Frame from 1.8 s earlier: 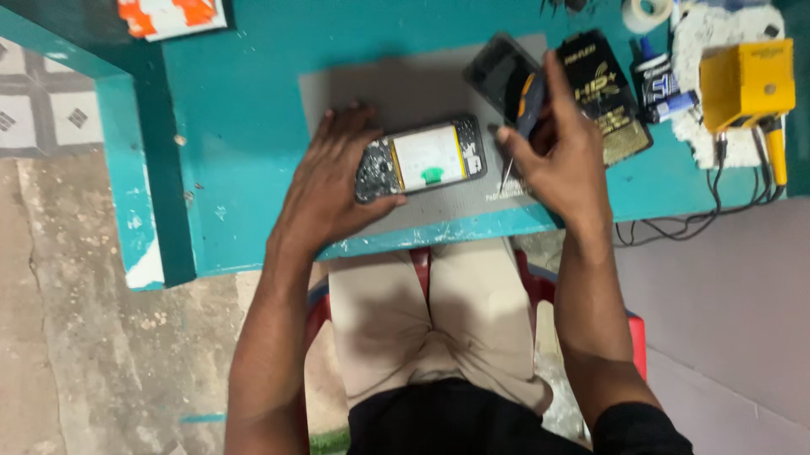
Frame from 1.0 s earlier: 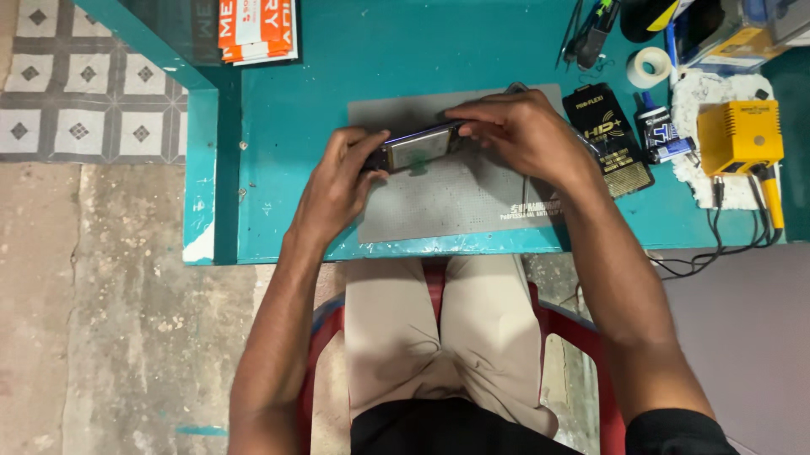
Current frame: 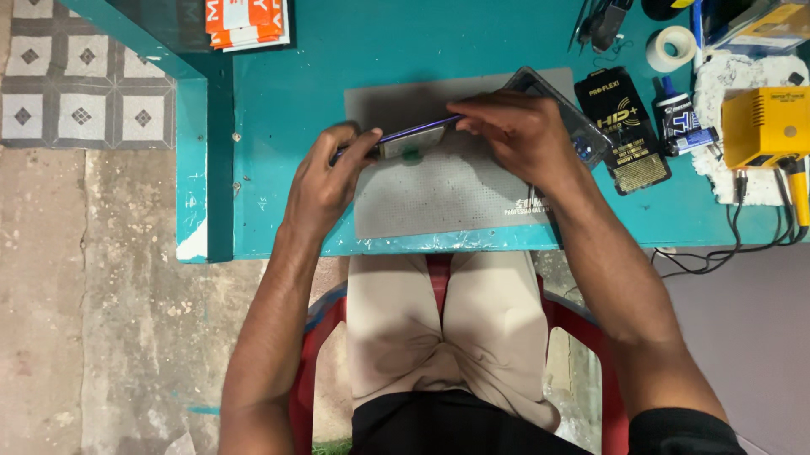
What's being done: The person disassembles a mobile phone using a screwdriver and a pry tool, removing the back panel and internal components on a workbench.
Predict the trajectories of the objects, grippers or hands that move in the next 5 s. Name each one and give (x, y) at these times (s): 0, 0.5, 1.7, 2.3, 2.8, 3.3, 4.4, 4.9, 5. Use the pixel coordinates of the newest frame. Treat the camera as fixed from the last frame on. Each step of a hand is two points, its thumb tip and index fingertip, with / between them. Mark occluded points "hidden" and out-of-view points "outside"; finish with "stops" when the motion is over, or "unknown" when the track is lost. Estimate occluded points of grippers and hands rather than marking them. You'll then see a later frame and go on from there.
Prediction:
opened phone with exposed battery: (402, 138) (408, 136) (400, 128) (399, 126) (402, 125) (410, 123) (398, 139) stops
left hand: (368, 159)/(375, 130) (395, 149)/(372, 128) (386, 145)/(370, 113) (381, 139)/(369, 105) (376, 140)/(368, 118) (372, 141)/(377, 123) (363, 138)/(359, 114) (405, 177)/(366, 115) (406, 173)/(369, 114)
right hand: (464, 128)/(456, 104) (467, 117)/(453, 95) (419, 147)/(428, 131) (435, 135)/(438, 95) (464, 102)/(470, 85) (476, 105)/(475, 92) (466, 122)/(462, 100) (459, 123)/(457, 104) (457, 121)/(451, 106)

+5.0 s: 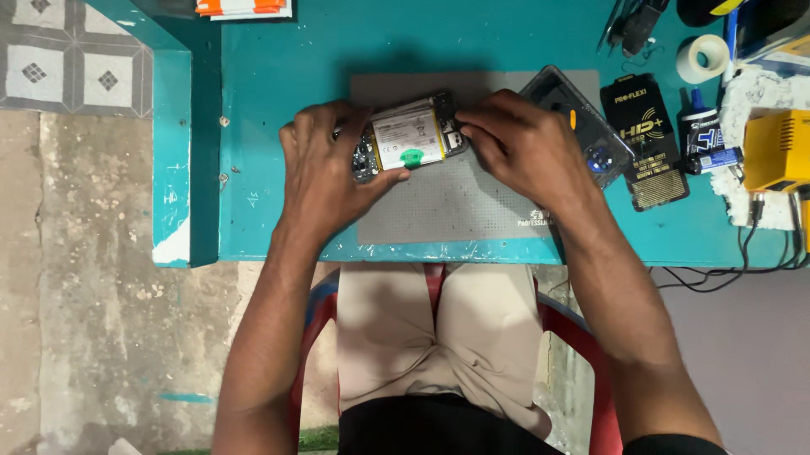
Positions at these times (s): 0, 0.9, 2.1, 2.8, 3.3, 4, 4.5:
right hand: (467, 130)/(463, 112) (451, 134)/(442, 119) (461, 129)/(448, 117) (452, 130)/(454, 120) (458, 126)/(457, 114) (464, 144)/(456, 125) (455, 144)/(455, 131)

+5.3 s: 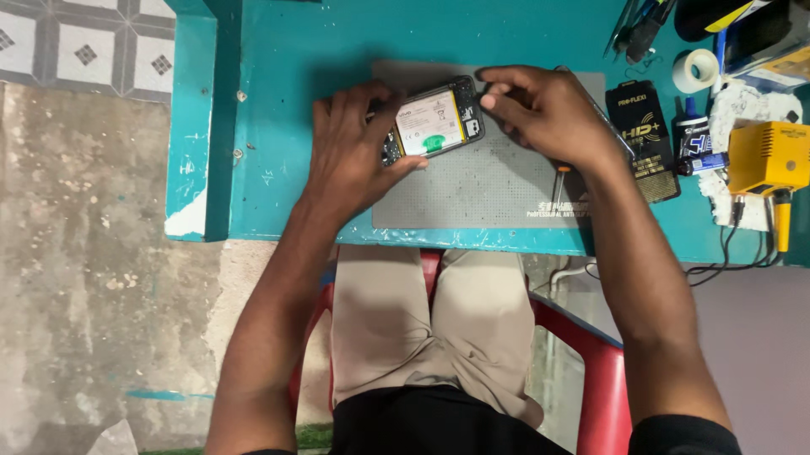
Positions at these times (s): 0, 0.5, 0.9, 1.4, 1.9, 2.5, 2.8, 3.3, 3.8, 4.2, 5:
dark blue and orange screwdriver: (563, 162) (563, 162) (563, 162) (563, 162) (563, 162) (563, 162) (564, 153) (565, 140) (526, 87) (502, 90) (497, 98)
left hand: (423, 171)/(400, 98) (423, 151)/(410, 99) (421, 134)/(410, 91) (412, 118)/(417, 107) (418, 119)/(421, 103) (419, 120)/(416, 86) (413, 132)/(405, 81) (419, 153)/(398, 95) (427, 173)/(398, 106) stops
right hand: (487, 104)/(486, 86) (478, 114)/(474, 95) (474, 107)/(471, 92) (482, 110)/(475, 93) (480, 110)/(476, 92) (476, 103)/(474, 89) (497, 103)/(505, 75) (543, 158)/(580, 120) (501, 111)/(565, 46) (483, 109)/(542, 55) (472, 119)/(522, 64)

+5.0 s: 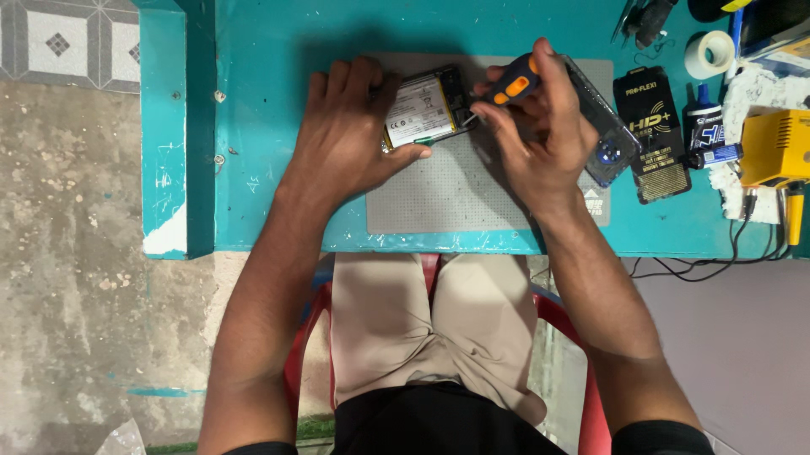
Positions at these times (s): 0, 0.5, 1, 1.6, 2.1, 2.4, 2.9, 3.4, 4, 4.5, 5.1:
dark blue and orange screwdriver: (506, 90) (504, 83) (503, 82) (501, 80) (512, 74) (509, 75) (508, 81) (509, 77) (513, 74) (510, 80) (605, 55)
left hand: (425, 164)/(388, 83) (425, 163)/(390, 81) (428, 163)/(390, 80) (428, 154)/(447, 137) (436, 163)/(440, 136) (438, 163)/(445, 136) (438, 161)/(445, 135) (437, 159)/(443, 136) (435, 163)/(448, 133) (432, 159)/(446, 136) (430, 157)/(427, 113)
right hand: (476, 104)/(537, 45) (485, 108)/(535, 39) (471, 116)/(527, 39) (473, 112)/(533, 37) (483, 107)/(549, 28) (477, 114)/(539, 34) (475, 110)/(537, 34) (486, 104)/(543, 33) (477, 114)/(546, 34) (483, 108)/(543, 35) (562, 98)/(666, 6)

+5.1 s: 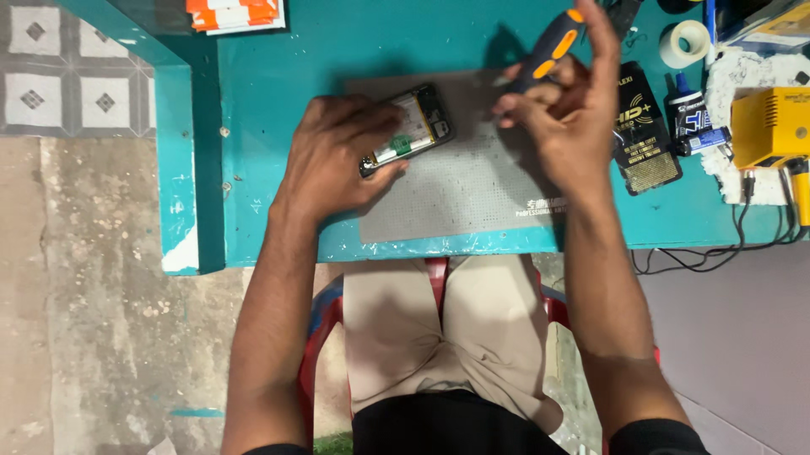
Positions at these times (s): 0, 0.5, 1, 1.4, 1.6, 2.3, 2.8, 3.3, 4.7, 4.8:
opened phone with exposed battery: (390, 133) (385, 129) (395, 137) (382, 136) (384, 142) (385, 139) (394, 141) (402, 154) (432, 200) (431, 198)
dark blue and orange screwdriver: (542, 61) (559, 99) (564, 108) stops
left hand: (401, 166)/(394, 128) (392, 176)/(378, 106) (393, 173)/(401, 127) (365, 158)/(350, 141) (365, 155)/(352, 149) (368, 149)/(349, 129) (382, 202)/(342, 96) (369, 205)/(348, 118) (395, 242)/(390, 192) (396, 241)/(390, 191)
right hand: (514, 102)/(584, 13) (554, 119)/(581, 70) (445, 130)/(437, 95) (444, 123)/(440, 101) (448, 120)/(446, 101) (445, 124)/(441, 91) (451, 124)/(444, 91) (453, 135)/(449, 105) (493, 159)/(486, 140) (483, 156)/(478, 142)

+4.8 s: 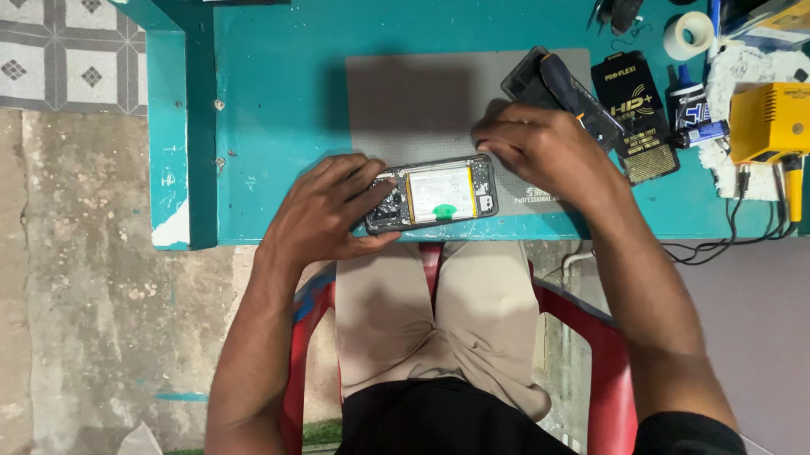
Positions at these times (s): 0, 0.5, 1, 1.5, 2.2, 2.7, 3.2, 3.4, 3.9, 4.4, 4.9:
dark blue and orange screwdriver: (568, 97) (568, 97) (553, 88) (669, 98) hidden hidden (603, 124) stops
dark translucent phone back cover: (562, 102) (562, 102) (562, 102) (562, 102) (563, 117) (555, 120) (355, 113) (321, 134) (310, 141) (317, 139) (317, 139)
left hand: (393, 235)/(388, 184) (398, 240)/(392, 183) (438, 149)/(446, 138) (444, 146)/(450, 144) (439, 136)/(438, 136) (445, 142)/(434, 139) (259, 51)/(262, 55) (266, 107)/(259, 106) (279, 126)/(275, 129) (291, 145)/(279, 142) (273, 129)/(281, 124)
right hand: (485, 151)/(480, 136) (493, 143)/(493, 137) (549, 119)/(549, 111) (650, 110)/(657, 106) (579, 132)/(586, 128) (582, 118)/(586, 113) (360, 97)/(356, 84) (309, 115)/(304, 111) (298, 115)/(300, 118) (306, 98)/(305, 86) (467, 212)/(449, 145)

